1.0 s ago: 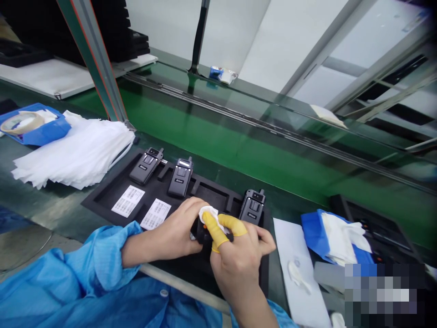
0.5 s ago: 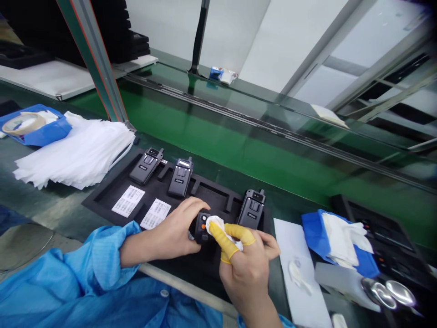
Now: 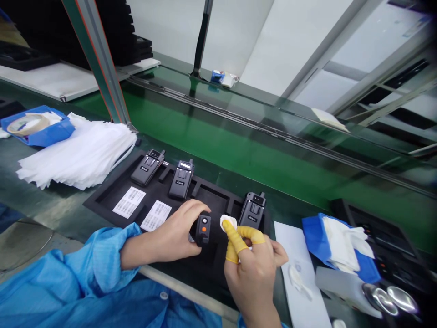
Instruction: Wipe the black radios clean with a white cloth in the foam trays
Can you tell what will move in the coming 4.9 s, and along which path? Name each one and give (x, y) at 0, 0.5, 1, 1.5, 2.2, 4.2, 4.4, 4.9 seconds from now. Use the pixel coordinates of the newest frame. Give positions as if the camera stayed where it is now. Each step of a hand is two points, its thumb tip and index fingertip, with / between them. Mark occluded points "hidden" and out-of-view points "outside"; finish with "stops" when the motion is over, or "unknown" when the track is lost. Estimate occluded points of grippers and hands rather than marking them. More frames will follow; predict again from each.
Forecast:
black radio with belt clip: (203, 229) (202, 232) (203, 227) (198, 234) (203, 233) (212, 196) stops
black radio with belt clip: (181, 180) (181, 180) (181, 180) (181, 180) (181, 180) (175, 205) (171, 218) (167, 224)
crumpled white cloth: (227, 222) (212, 220) (225, 229) (209, 222) (240, 241) (227, 228) (200, 214) (172, 210)
left hand: (195, 242)/(211, 216) (198, 243)/(212, 218) (196, 241)/(211, 215) (203, 237)/(216, 217) (197, 244)/(217, 220) (170, 224)/(178, 190) (162, 233)/(176, 203) (161, 234)/(177, 208)
right hand: (239, 244)/(231, 250) (222, 241)/(209, 233) (235, 253)/(226, 257) (226, 242)/(210, 230) (254, 267)/(241, 255) (229, 243)/(223, 234) (211, 234)/(201, 221) (187, 231)/(169, 219)

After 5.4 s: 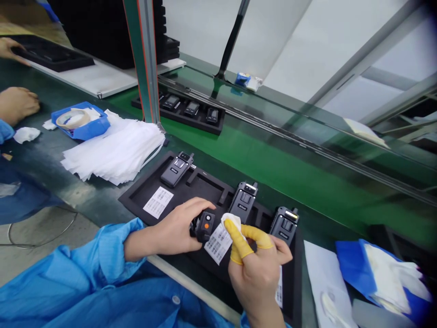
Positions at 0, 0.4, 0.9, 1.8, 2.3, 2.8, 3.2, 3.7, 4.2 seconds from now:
crumpled white cloth: (231, 221) (218, 215) (229, 213) (218, 226) (211, 216) (220, 223) (233, 231) (233, 227) (214, 222)
left hand: (196, 237)/(216, 212) (206, 236)/(216, 212) (200, 235)/(215, 210) (199, 238)/(217, 213) (200, 237)/(217, 213) (205, 240)/(217, 214) (201, 235)/(214, 208) (199, 237)/(216, 211) (201, 239)/(218, 213)
right hand: (241, 245)/(226, 232) (224, 238)/(214, 239) (239, 237)/(226, 224) (238, 248)/(217, 233) (233, 241)/(216, 231) (227, 247)/(215, 245) (239, 254)/(233, 256) (239, 252)/(232, 251) (228, 250)/(210, 229)

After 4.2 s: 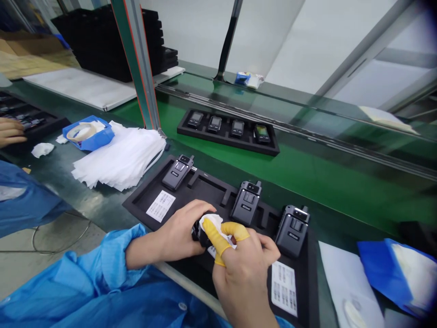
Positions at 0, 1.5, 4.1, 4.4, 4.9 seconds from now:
black radio with belt clip: (202, 231) (200, 233) (200, 212) (210, 228) (207, 232)
small folded white cloth: (354, 314) hidden hidden (253, 237) (218, 228)
left hand: (202, 242)/(217, 215) (202, 243)/(217, 215) (207, 219)/(211, 200) (203, 241)/(222, 216) (202, 243)/(221, 216)
right hand: (228, 252)/(208, 231) (230, 246)/(209, 234) outside/(364, 312) (282, 266)/(263, 243) (243, 251)/(219, 239)

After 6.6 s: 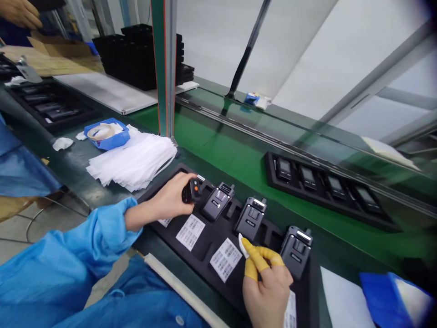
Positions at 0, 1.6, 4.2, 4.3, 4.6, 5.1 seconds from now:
black radio with belt clip: (193, 190) (187, 210) hidden (189, 172) stops
crumpled white cloth: hidden hidden outside outside (275, 281) (264, 288)
small folded white cloth: (242, 244) (197, 205) outside stops
left hand: (190, 204)/(198, 179) (184, 220)/(197, 196) unknown
right hand: (252, 258)/(245, 249) (204, 218)/(194, 213) outside outside (290, 292)/(282, 272) (277, 294)/(268, 283)

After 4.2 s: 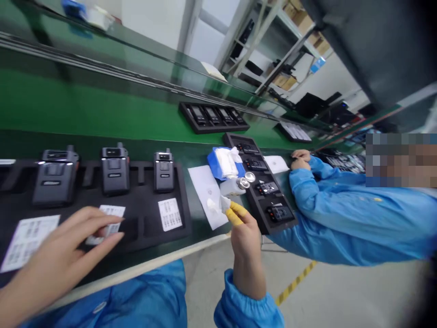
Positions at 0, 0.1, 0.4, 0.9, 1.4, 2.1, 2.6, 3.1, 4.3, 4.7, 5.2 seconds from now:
crumpled white cloth: (225, 203) (209, 208) (122, 232) (112, 249) (113, 245) (128, 236) (140, 231) (243, 179) (161, 159) (162, 158) (176, 158)
right hand: (224, 209)/(221, 203) (210, 213)/(207, 205) (133, 231)/(135, 217) (123, 243)/(125, 237) (142, 227)/(138, 225) (138, 243)/(137, 232) (152, 242)/(135, 237) (251, 186)/(250, 183) (174, 166)/(171, 175) (176, 166)/(171, 173) (183, 165)/(180, 174)

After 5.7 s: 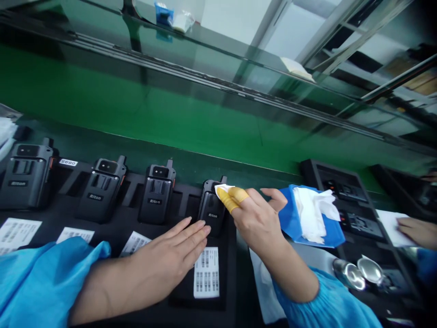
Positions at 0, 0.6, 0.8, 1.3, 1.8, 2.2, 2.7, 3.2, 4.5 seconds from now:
crumpled white cloth: (222, 190) (216, 180) (222, 180) (228, 186) (243, 187) (223, 188) (229, 210) (220, 216) (243, 228)
left hand: (188, 258)/(209, 244) (189, 257)/(209, 243) (190, 259)/(209, 244) (191, 259)/(209, 243) (191, 260)/(209, 244) (191, 258)/(209, 244) (192, 264)/(208, 244) (195, 268)/(206, 244) (174, 318)/(195, 275)
right hand: (236, 203)/(227, 209) (228, 195)/(219, 199) (233, 197)/(224, 205) (237, 205)/(227, 213) (249, 205)/(240, 212) (236, 204)/(229, 215) (240, 227)/(230, 224) (224, 233)/(215, 225) (252, 251)/(241, 255)

